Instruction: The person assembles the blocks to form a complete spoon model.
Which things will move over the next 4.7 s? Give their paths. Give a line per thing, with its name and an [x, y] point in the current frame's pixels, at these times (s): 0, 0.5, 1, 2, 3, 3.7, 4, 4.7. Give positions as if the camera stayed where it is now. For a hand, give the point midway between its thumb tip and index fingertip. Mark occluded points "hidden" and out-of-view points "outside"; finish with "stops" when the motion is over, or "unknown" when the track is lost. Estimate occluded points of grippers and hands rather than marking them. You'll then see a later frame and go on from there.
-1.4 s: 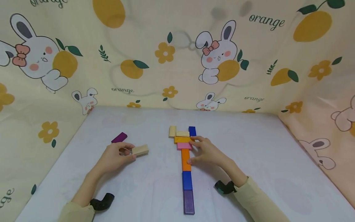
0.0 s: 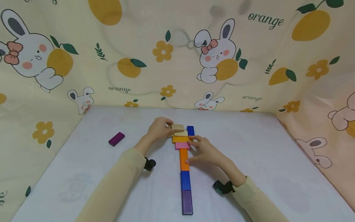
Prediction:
left hand: [177, 127] [177, 125] [180, 126] [165, 129] [115, 135] [118, 141] stops

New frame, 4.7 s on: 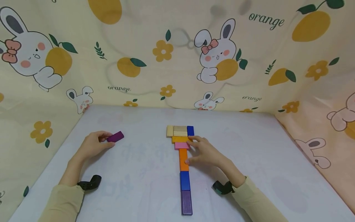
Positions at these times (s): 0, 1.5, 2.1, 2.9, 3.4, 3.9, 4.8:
dark magenta-purple block: [115, 137] [165, 122] [177, 120] [179, 122] stops
left hand: [117, 140] [166, 124] [178, 120] [179, 119] [179, 120] [178, 120] [172, 131]

